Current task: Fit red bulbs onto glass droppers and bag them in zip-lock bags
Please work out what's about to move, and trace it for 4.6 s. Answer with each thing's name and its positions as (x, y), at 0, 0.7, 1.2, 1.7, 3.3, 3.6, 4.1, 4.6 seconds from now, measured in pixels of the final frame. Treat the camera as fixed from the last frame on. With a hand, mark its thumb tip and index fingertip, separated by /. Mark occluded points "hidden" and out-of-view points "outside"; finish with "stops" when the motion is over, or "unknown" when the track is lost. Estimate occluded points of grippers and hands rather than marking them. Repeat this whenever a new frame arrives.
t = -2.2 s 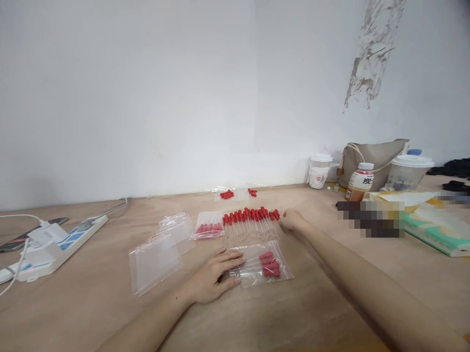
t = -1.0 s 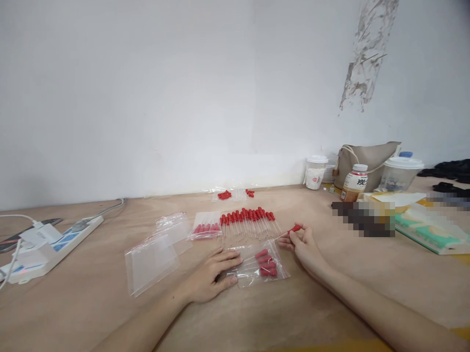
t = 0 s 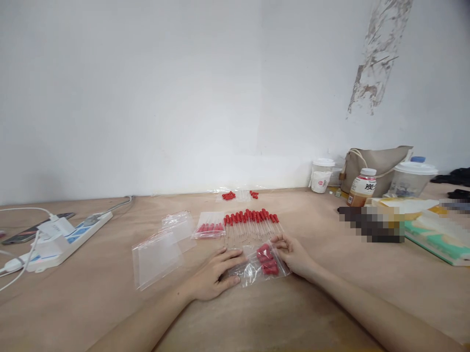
clear zip-lock bag: (258, 263) (262, 264) (303, 211) (295, 219) stops
clear zip-lock bag: (157, 259) (157, 259) (156, 252) (154, 246) (264, 265) stops
glass dropper with red bulb: hidden hidden hidden hidden (299, 234) (297, 240) (298, 243) (286, 244)
right hand: (270, 250)/(274, 243) (271, 250)/(276, 256) (317, 213)/(317, 217) (311, 227)/(317, 225) (297, 227)/(305, 213) (294, 236)/(301, 220) (295, 236)/(301, 222) (292, 235)/(295, 232)

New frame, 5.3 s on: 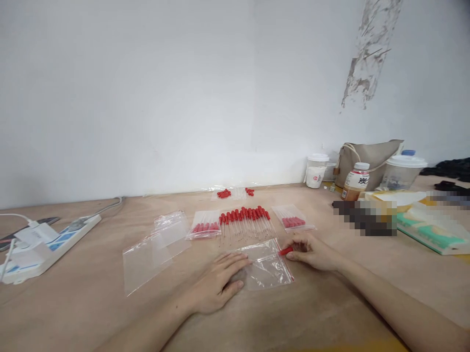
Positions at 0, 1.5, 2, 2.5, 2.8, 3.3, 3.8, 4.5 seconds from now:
glass dropper with red bulb: (275, 255) (256, 254) stops
glass dropper with red bulb: hidden (271, 224) (301, 230) (284, 243) (301, 231) (280, 247) (263, 260) (257, 256)
left hand: (242, 284)/(254, 263) (236, 281)/(248, 270) stops
right hand: (286, 256)/(284, 254) (267, 218)/(270, 211) (298, 223)/(307, 215) (292, 232)/(293, 230) (310, 222)/(310, 220) (290, 237)/(294, 236) (279, 255)/(278, 257) (274, 223)/(276, 221)

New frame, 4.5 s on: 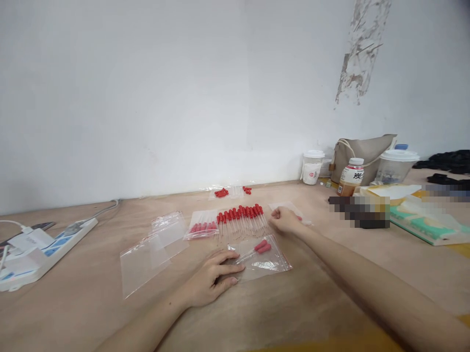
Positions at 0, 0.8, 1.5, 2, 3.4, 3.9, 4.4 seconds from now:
glass dropper with red bulb: hidden (275, 215) (282, 233) (275, 249) (257, 260) stops
glass dropper with red bulb: hidden hidden hidden hidden (268, 218) (296, 228) (303, 230)
right hand: (272, 220)/(273, 218) (272, 213)/(276, 203) (285, 230)/(291, 221) (285, 245)/(283, 240) (262, 217)/(264, 208) (289, 225)/(300, 209) (299, 222)/(310, 216)

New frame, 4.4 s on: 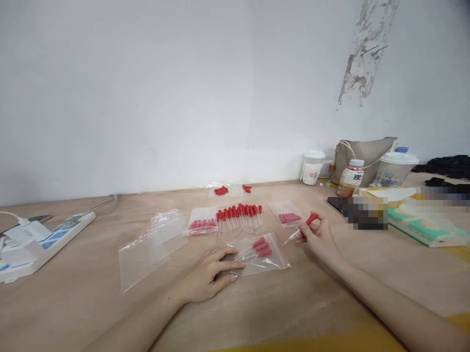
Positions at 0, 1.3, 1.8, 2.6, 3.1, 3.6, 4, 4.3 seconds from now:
glass dropper with red bulb: (302, 229) (269, 257) (263, 260) hidden hidden hidden hidden hidden
glass dropper with red bulb: hidden hidden hidden (261, 216) (261, 216) (269, 212) (300, 225) (298, 233)
right hand: (298, 221)/(309, 215) (279, 258)/(281, 256) (276, 252)/(280, 264) (275, 226)/(277, 227) (254, 207)/(257, 206) (260, 203)/(261, 203) (299, 216)/(304, 208) (295, 227)/(301, 216)

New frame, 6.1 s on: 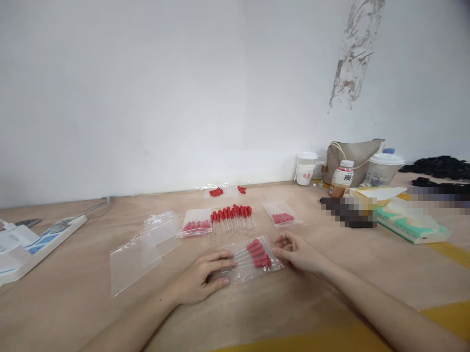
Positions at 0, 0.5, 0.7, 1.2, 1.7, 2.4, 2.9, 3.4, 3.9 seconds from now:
clear zip-lock bag: (250, 259) (261, 267) (278, 244) (278, 213) stops
clear zip-lock bag: (136, 263) (136, 263) (136, 263) (131, 259) (139, 241) (237, 257) (246, 260) stops
glass dropper with red bulb: hidden hidden hidden hidden hidden (256, 218) (288, 231) (281, 235) (267, 258)
left hand: (228, 281)/(238, 263) (228, 279)/(240, 259) (222, 273)/(233, 254) (166, 241)/(153, 239) (154, 243)/(151, 251) (225, 279)/(235, 258) (232, 277)/(241, 259) unknown
right hand: (270, 250)/(276, 245) (274, 247)/(280, 250) (291, 224)/(291, 230) (288, 209)/(296, 208) (283, 216)/(283, 214) (247, 218)/(255, 209) (284, 226)/(295, 213) (280, 226)/(289, 220) (281, 258)/(284, 254)

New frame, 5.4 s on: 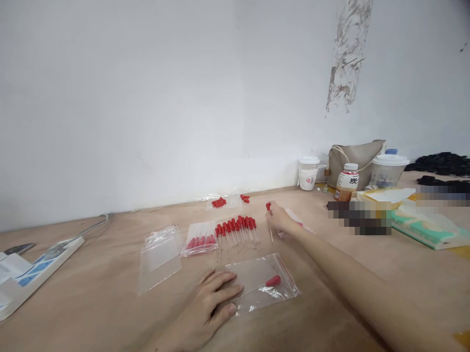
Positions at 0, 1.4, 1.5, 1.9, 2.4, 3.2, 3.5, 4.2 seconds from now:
glass dropper with red bulb: (270, 220) (271, 274) (268, 278) (268, 289) stops
glass dropper with red bulb: hidden hidden hidden (258, 231) (258, 231) (297, 238) (296, 249) (272, 274)
left hand: (234, 306)/(245, 288) (236, 305)/(244, 274) (237, 306)/(244, 274) (237, 305)/(246, 278) (236, 305)/(247, 285) (235, 305)/(247, 287) (236, 306)/(244, 275) (236, 304)/(245, 275)
right hand: (267, 214)/(266, 206) (283, 264)/(284, 266) (283, 266)/(280, 268) (285, 265)/(279, 267) (262, 230)/(262, 227) (292, 232)/(299, 214) (296, 240)/(297, 230) (285, 273)/(284, 268)

